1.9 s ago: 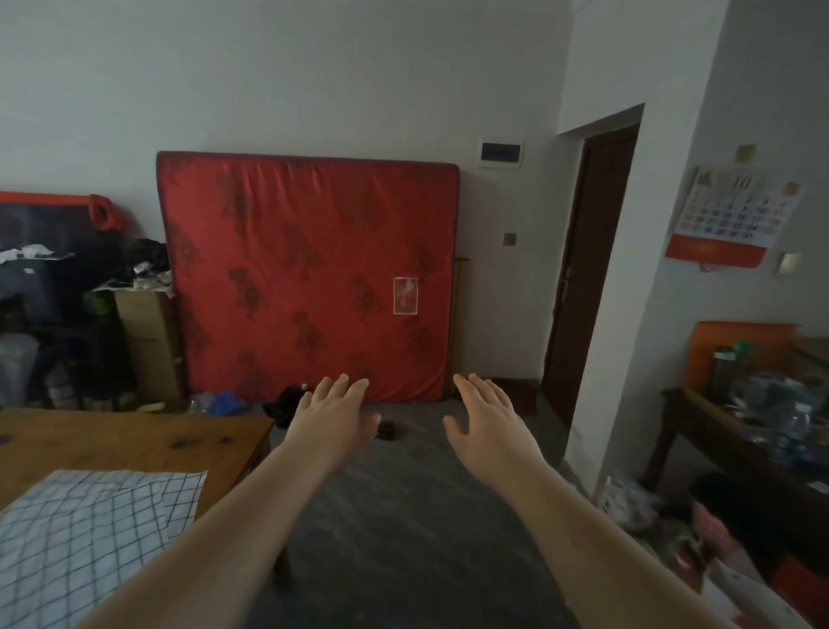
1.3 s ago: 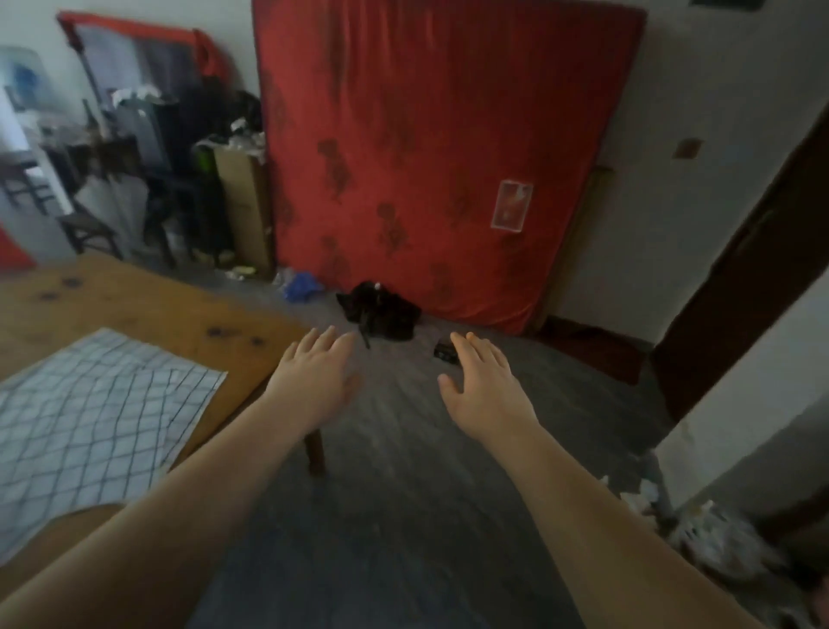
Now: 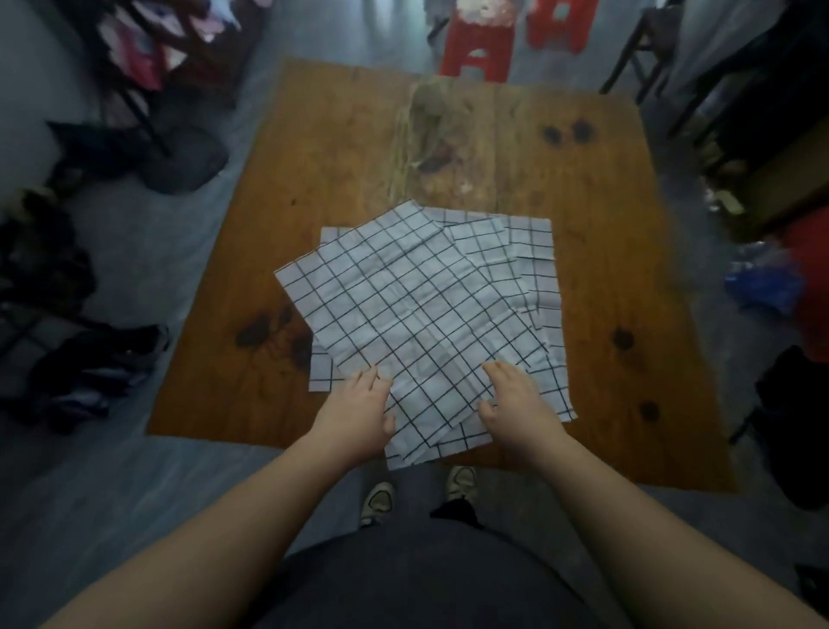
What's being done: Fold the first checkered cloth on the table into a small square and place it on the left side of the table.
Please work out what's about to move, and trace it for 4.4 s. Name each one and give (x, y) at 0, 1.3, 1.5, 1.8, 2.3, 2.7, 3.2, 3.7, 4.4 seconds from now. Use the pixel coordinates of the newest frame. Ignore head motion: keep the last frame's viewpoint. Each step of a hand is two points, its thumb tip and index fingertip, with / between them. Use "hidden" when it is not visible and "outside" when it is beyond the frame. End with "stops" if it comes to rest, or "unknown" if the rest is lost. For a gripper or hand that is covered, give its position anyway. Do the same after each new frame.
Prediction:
white checkered cloth: (412, 324) (403, 330) (403, 340) (401, 348) (394, 343) (397, 325) (401, 323) stops
left hand: (393, 410)/(389, 372) (320, 476)/(325, 430) (306, 479)/(317, 446) (303, 462)/(305, 457) (279, 428)/(287, 426) (287, 321)/(292, 316) (327, 244)/(329, 239) (340, 311)/(347, 282) (314, 343)/(312, 355)
right hand: (482, 396)/(487, 357) (460, 450)/(452, 422) (460, 469)/(450, 442) (463, 466)/(455, 459) (476, 438)/(471, 434) (486, 338)/(481, 337) (461, 244)/(456, 250) (458, 284)/(461, 263) (421, 384)/(419, 350)

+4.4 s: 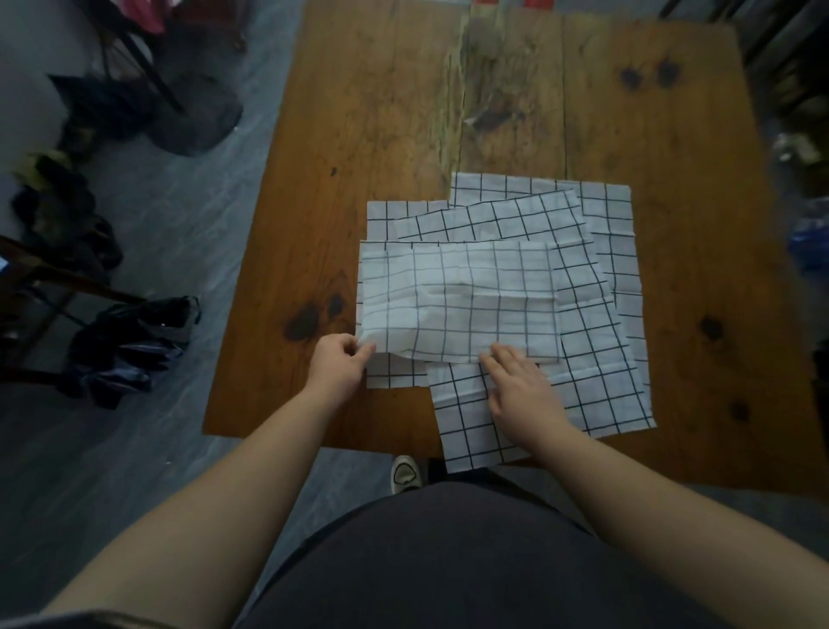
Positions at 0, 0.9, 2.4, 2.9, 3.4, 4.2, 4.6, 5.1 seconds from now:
white checkered cloth: (457, 301) (447, 302) (449, 302) (450, 302) (448, 305) (410, 349) (339, 352) (299, 431)
left hand: (372, 340)/(370, 352) (439, 394)/(437, 351) (398, 377)/(400, 352) (452, 359)/(451, 345) (435, 358)/(453, 315) (365, 357)/(390, 342) (299, 343)/(307, 317) (278, 384)/(294, 381)
right hand: (490, 384)/(485, 345) (470, 398)/(466, 355) (519, 373)/(516, 360) (508, 362)/(507, 363) (504, 354)/(507, 361) (475, 372)/(469, 330) (419, 408)/(417, 358) (391, 394)/(381, 347)

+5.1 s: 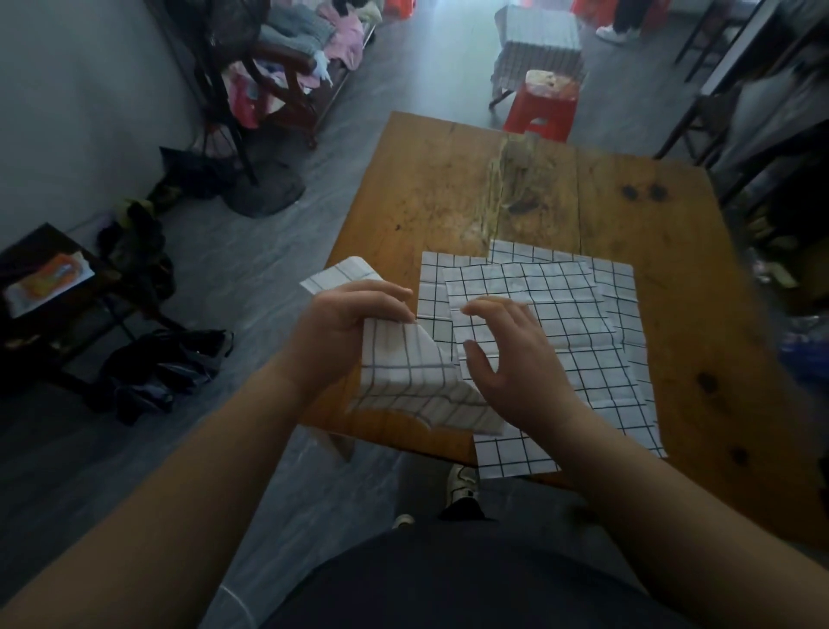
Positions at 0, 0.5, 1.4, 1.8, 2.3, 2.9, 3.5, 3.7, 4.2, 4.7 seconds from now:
white checkered cloth: (402, 357) (423, 391) (451, 362) (450, 361) (433, 373) (434, 388) (416, 331) (436, 341) (457, 377) (459, 364)
left hand: (391, 322)/(407, 316) (408, 340)/(416, 322) (370, 317)/(383, 319) (385, 316)/(403, 319) (446, 333)/(457, 315) (458, 335)/(459, 338) (390, 277)/(395, 281) (433, 310)/(437, 312) (436, 339)/(444, 335) (430, 347)/(438, 344)
right hand: (468, 343)/(463, 310) (461, 376)/(438, 397) (543, 310)/(548, 280) (547, 331)/(533, 316) (452, 344)/(449, 347) (459, 344)/(460, 363) (519, 352)/(510, 355) (500, 358)/(496, 325) (493, 342)/(486, 356) (500, 338)/(490, 345)

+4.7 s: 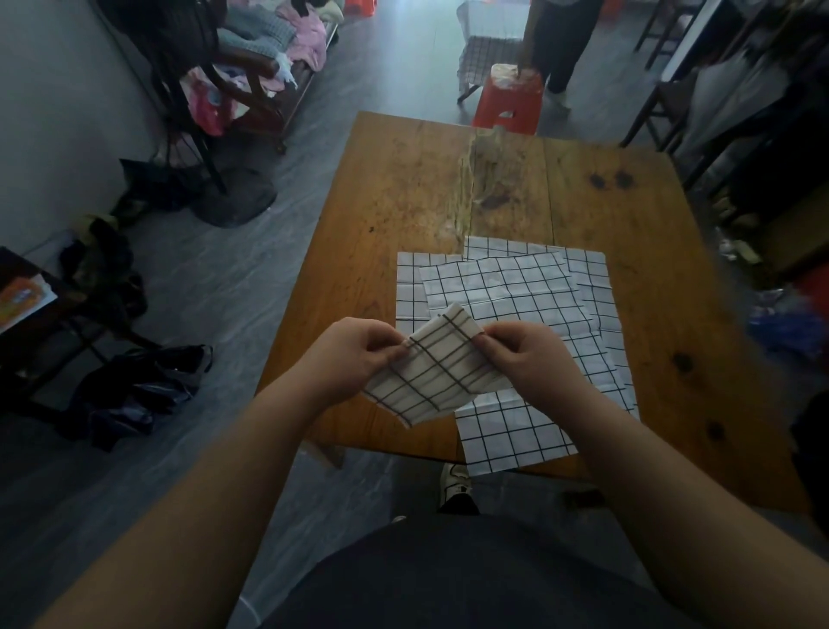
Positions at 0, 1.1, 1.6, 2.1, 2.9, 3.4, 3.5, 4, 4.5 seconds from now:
white checkered cloth: (437, 366) (400, 330) (399, 360) (441, 378) (424, 395) (438, 406) (443, 405) (449, 399) (460, 407)
left hand: (407, 350)/(415, 347) (367, 272)/(377, 274) (398, 293)/(409, 296) (446, 371)/(448, 321) (404, 354)/(418, 367) (437, 367)/(448, 367) (443, 368)/(457, 368) (440, 361)/(453, 362) (462, 376)/(459, 394)
right hand: (476, 336)/(467, 344) (491, 348)/(481, 354) (449, 358)/(439, 363) (446, 362)/(443, 382) (459, 366)/(458, 368) (457, 378)/(457, 375) (457, 376)/(460, 378) (490, 380)/(490, 379) (486, 373)/(481, 371)

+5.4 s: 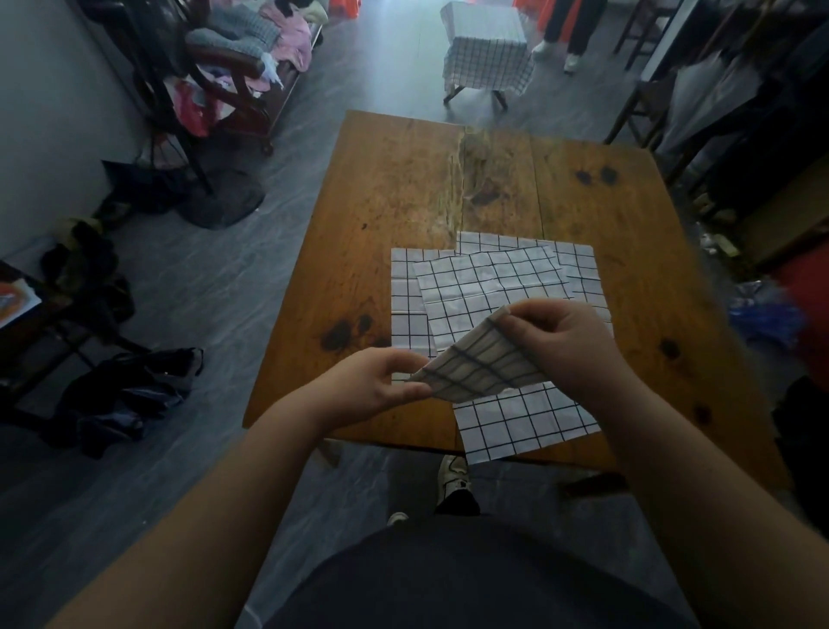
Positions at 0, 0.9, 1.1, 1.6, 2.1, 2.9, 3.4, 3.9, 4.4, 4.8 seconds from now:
white checkered cloth: (479, 363) (527, 359) (565, 363) (654, 348) (716, 359) (740, 374) (736, 375) (707, 349) (629, 372) (588, 365)
left hand: (432, 387)/(444, 374) (483, 372)/(495, 377) (538, 344)/(551, 340) (626, 336)/(633, 332) (678, 352)/(687, 346) (719, 333)/(738, 329) (736, 325)/(730, 328) (689, 299)/(695, 305) (647, 330)/(636, 340) (548, 330)/(552, 339)
right hand: (500, 315)/(494, 324) (554, 303)/(544, 304) (592, 299)/(581, 297) (705, 341)/(657, 347) (751, 350)/(730, 340) (746, 341)/(734, 341) (740, 332)/(720, 336) (746, 329)/(742, 336) (648, 330)/(647, 342) (634, 337)/(627, 352)

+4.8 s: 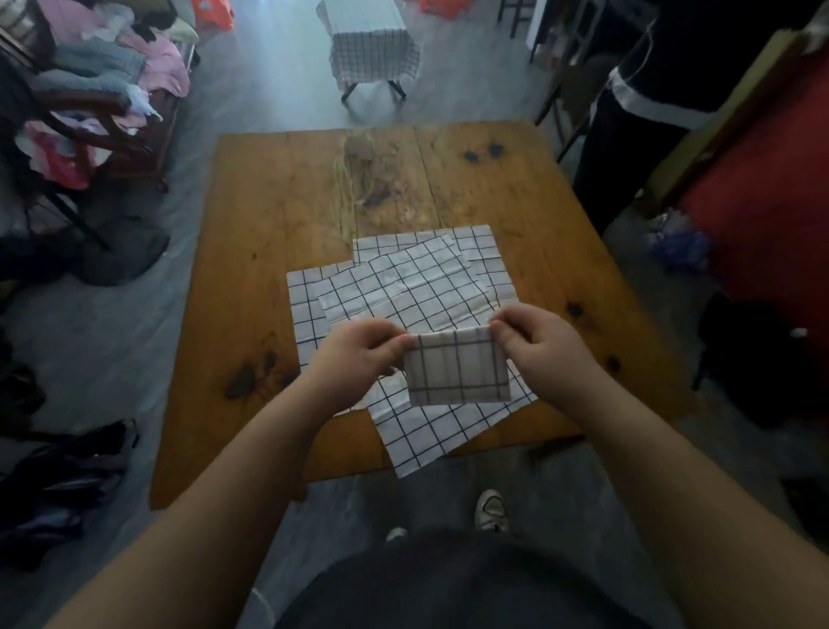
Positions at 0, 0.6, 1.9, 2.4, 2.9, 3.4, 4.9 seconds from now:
white checkered cloth: (456, 366) (664, 463) outside outside outside (729, 37) outside
left hand: (411, 341)/(418, 348) (678, 404)/(673, 414) outside outside (821, 89)/(821, 86) (716, 43)/(724, 29) outside
right hand: (492, 327)/(488, 344) (678, 414)/(667, 437) outside outside outside (740, 40)/(734, 33) outside

